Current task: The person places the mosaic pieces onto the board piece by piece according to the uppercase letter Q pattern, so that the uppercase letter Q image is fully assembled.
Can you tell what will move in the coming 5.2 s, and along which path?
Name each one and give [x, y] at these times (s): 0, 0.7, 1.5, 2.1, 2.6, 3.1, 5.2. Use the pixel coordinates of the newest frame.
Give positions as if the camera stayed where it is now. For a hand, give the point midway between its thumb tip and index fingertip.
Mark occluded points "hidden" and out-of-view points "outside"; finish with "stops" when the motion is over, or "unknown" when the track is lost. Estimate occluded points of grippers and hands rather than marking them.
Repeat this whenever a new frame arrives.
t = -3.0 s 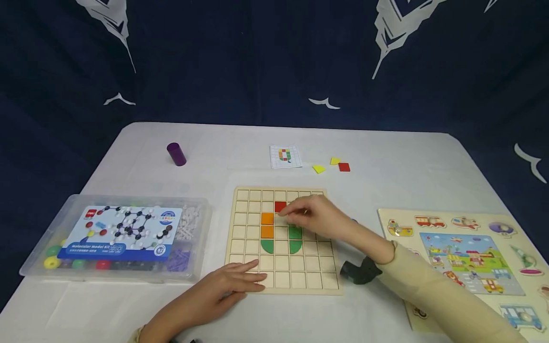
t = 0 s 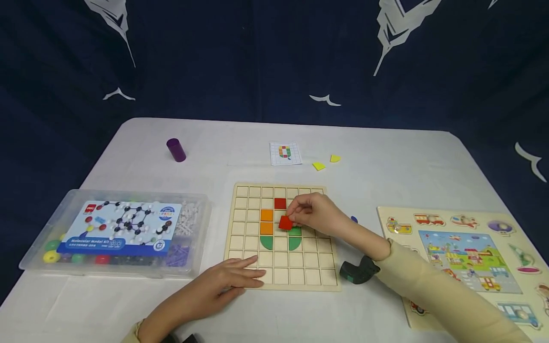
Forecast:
red square tile: [286, 223] [281, 242] stops
yellow corner tile: [318, 166] [318, 166] [318, 166] [318, 165] [318, 165] [305, 171] [268, 204]
right hand: [296, 217] [288, 237] [325, 164] [325, 167] [325, 166] [315, 167] [275, 198]

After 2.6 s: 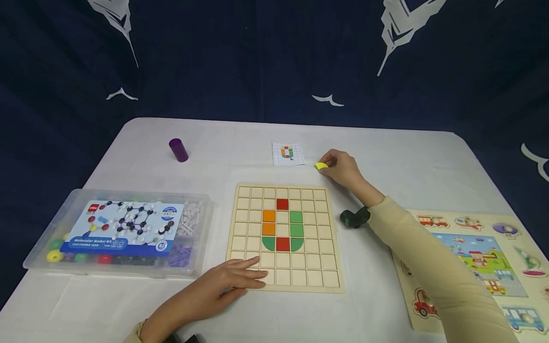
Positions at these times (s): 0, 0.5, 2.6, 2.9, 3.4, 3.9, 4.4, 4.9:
yellow corner tile: [321, 166] [307, 171] [270, 205] stops
right hand: [328, 167] [317, 168] [277, 199] [277, 199] [289, 184] [346, 155] [343, 159] [345, 160]

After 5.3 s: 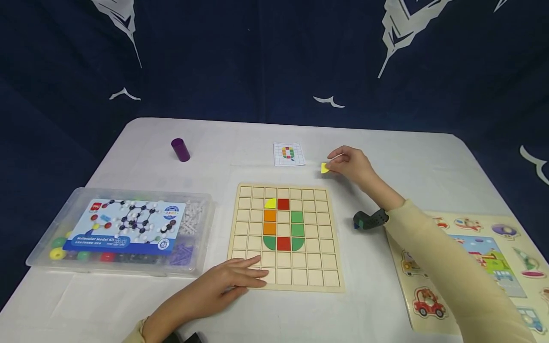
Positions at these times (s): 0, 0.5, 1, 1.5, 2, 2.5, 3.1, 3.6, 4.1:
yellow corner tile: [325, 168] [308, 187] [297, 201] stops
right hand: [334, 163] [314, 182] [303, 195] [301, 198] [299, 201] [313, 195] [363, 225] [355, 225] [355, 223]

